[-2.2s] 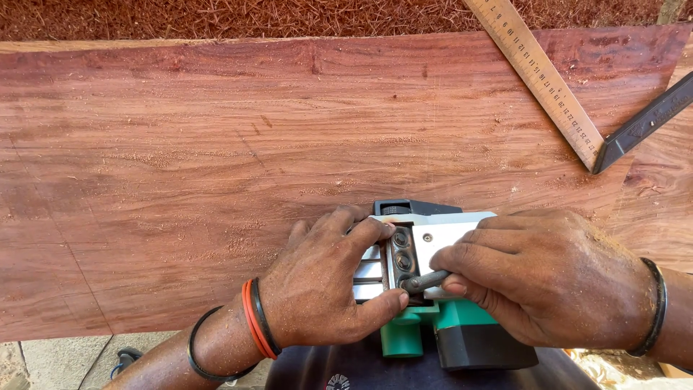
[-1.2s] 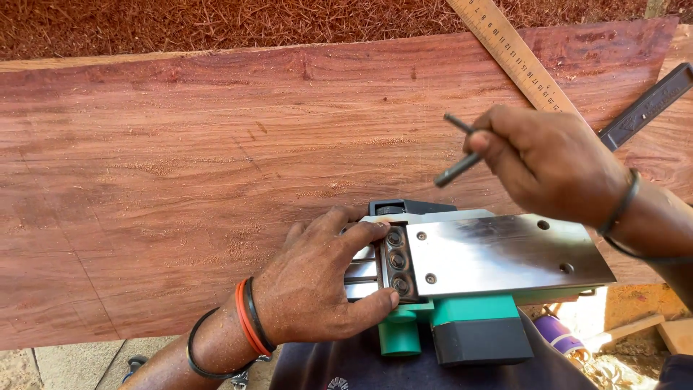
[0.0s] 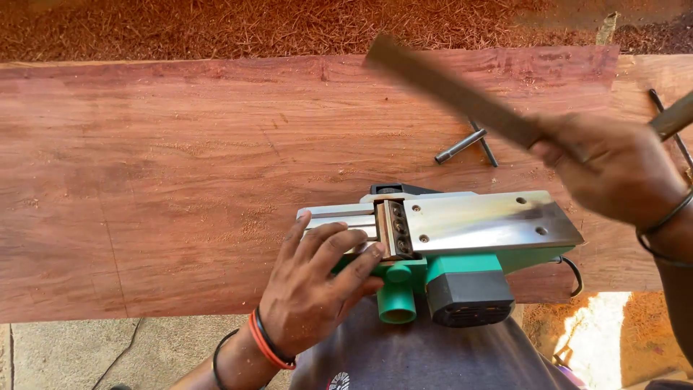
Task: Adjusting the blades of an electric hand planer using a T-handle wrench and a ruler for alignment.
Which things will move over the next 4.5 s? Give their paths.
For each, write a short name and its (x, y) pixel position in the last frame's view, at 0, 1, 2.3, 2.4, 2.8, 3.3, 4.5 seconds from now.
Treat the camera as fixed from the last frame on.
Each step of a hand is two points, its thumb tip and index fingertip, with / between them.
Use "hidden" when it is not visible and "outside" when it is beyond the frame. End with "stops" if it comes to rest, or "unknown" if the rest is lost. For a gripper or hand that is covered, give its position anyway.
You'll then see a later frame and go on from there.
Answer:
green electric hand planer: (439, 241) (431, 232) (429, 224) stops
steel ruler try square with black handle: (504, 119) (449, 173) (454, 165) (454, 165) (451, 164) (452, 157) (453, 163)
left hand: (377, 287)/(381, 248) (371, 270)/(384, 238) (378, 260)/(388, 225) (380, 262)/(387, 226) (388, 273)/(388, 226) (368, 240)/(383, 218) (374, 247)/(385, 220)
right hand: (539, 152)/(531, 125) (484, 176)/(471, 156) (487, 165)/(470, 145) (487, 166)/(470, 145) (485, 165)/(470, 144) (480, 155)/(469, 141) (485, 164)/(467, 142)

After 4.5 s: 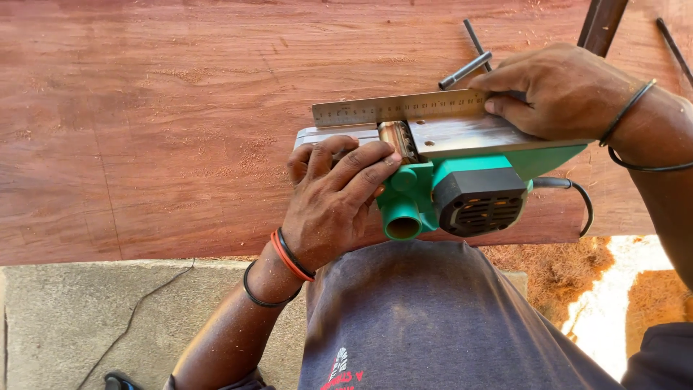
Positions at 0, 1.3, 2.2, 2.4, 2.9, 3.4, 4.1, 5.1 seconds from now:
green electric hand planer: (440, 156) (459, 154) (441, 154) (441, 152) (437, 150) (436, 150) (434, 148) (434, 154)
T-handle socket wrench: (475, 64) (475, 64) (413, 114) (412, 119) (404, 125) (394, 121) (385, 116) (407, 82)
steel ruler try square with black handle: (461, 104) outside stops
left hand: (384, 190)/(396, 156) (398, 205)/(422, 156) (391, 196)/(399, 183) (390, 198)/(400, 181) (389, 198)/(396, 183) (389, 200)/(395, 180) (389, 196)/(395, 179) (390, 201)/(393, 188)
right hand: (493, 107)/(473, 85) (524, 31)/(536, 27) (437, 119)/(424, 109) (442, 115)/(420, 118) (424, 122)/(409, 122) (404, 136)/(402, 129) (389, 120)/(397, 119) (411, 91)/(424, 112)

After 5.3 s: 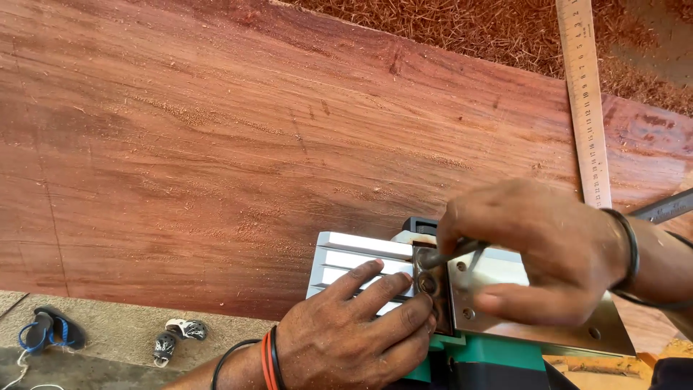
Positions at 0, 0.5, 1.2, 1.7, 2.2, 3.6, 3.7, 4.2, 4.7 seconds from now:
T-handle socket wrench: (457, 249) (446, 228) (435, 245) (462, 270) (458, 271) (492, 272) (537, 217) (508, 230) (476, 244)
left hand: (412, 345)/(420, 328) (408, 348)/(421, 324) (407, 351)/(424, 326) (401, 353)/(415, 326) (401, 355)/(416, 326) (405, 354)/(420, 334) (415, 352)/(446, 330) (409, 347)/(430, 319) (414, 347)/(424, 323)
right hand: (488, 296)/(455, 262) (445, 238)/(450, 231) (456, 258)/(443, 238) (471, 297)/(456, 280) (455, 297)/(454, 285) (513, 296)/(498, 265) (555, 237)/(524, 207) (528, 257)/(510, 223) (490, 255)/(478, 236)

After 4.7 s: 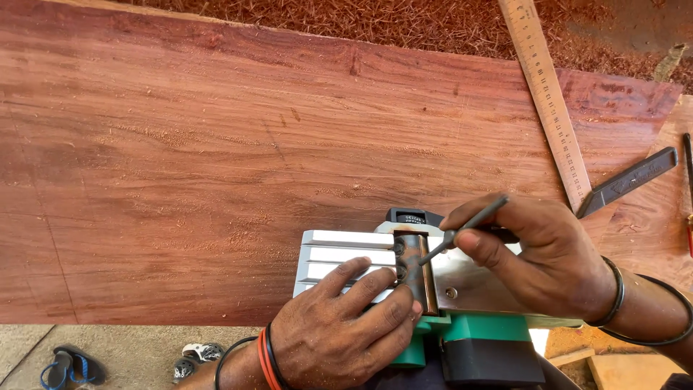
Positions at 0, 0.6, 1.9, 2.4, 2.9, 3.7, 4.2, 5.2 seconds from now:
T-handle socket wrench: (455, 236) (451, 216) (448, 251) (452, 238) (509, 167) (516, 144) (512, 146) (396, 202)
left hand: (404, 339)/(412, 315) (404, 338)/(413, 311) (400, 335)/(407, 309) (396, 334)/(408, 308) (410, 335)/(431, 306) (418, 339)/(431, 313) (409, 335)/(427, 309) (400, 337)/(427, 301)
right hand: (467, 244)/(455, 228) (462, 218)/(450, 210) (456, 256)/(449, 243) (469, 240)/(454, 230) (528, 171)/(511, 163) (520, 149)/(524, 126) (507, 158)/(550, 98) (402, 212)/(383, 186)

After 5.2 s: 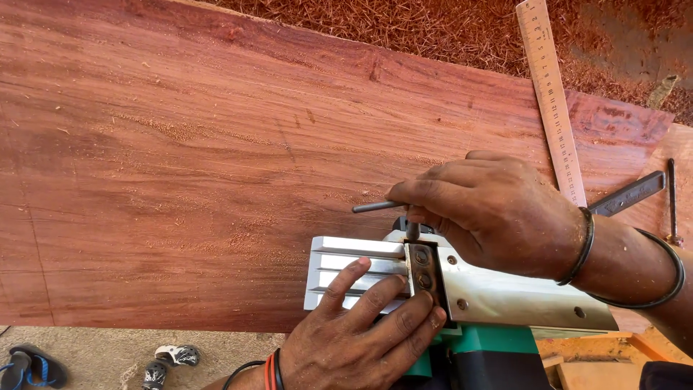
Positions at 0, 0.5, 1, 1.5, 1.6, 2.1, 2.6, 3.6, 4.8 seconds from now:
T-handle socket wrench: (409, 211) (417, 219) (462, 238) (452, 251) (452, 250) (453, 248) (452, 250) (456, 246) (474, 248)
left hand: (409, 348)/(437, 311) (411, 343)/(432, 316) (395, 339)/(422, 309) (390, 338)/(425, 314) (387, 340)/(423, 313) (385, 340)/(417, 319) (389, 344)/(419, 325) (390, 357)/(422, 326) (387, 360)/(423, 329)
right hand: (415, 222)/(397, 195) (423, 232)/(405, 206) (485, 254)/(470, 232) (484, 254)/(457, 243) (483, 254)/(457, 242) (482, 259)/(457, 246) (481, 256)/(455, 247) (495, 264)/(438, 233) (503, 259)/(463, 236)

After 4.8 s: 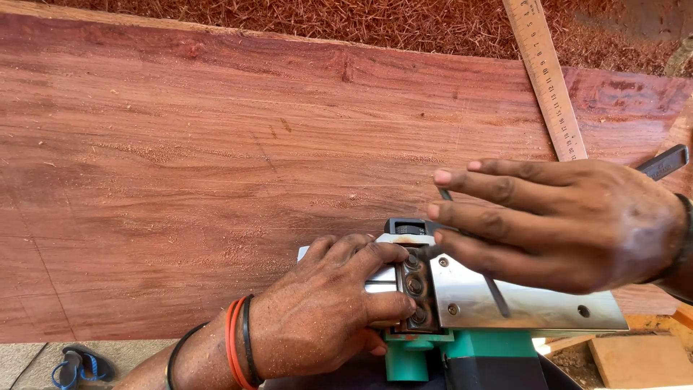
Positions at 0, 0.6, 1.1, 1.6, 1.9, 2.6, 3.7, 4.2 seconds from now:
T-handle socket wrench: (457, 244) (444, 308) (445, 306) (443, 315) (459, 293) (457, 306) (436, 314) (448, 317)
left hand: (377, 358)/(411, 326) (377, 358)/(408, 317) (377, 360)/(413, 318) (380, 358)/(413, 311) (380, 355)/(400, 269) (392, 364)/(399, 260) (408, 338)/(395, 252) (409, 342)/(397, 256)
right hand: (487, 254)/(443, 233) (489, 327)/(450, 287) (487, 317)/(450, 277) (485, 339)/(460, 298) (495, 320)/(471, 282) (506, 344)/(455, 315) (473, 358)/(435, 304) (462, 348)/(442, 301)

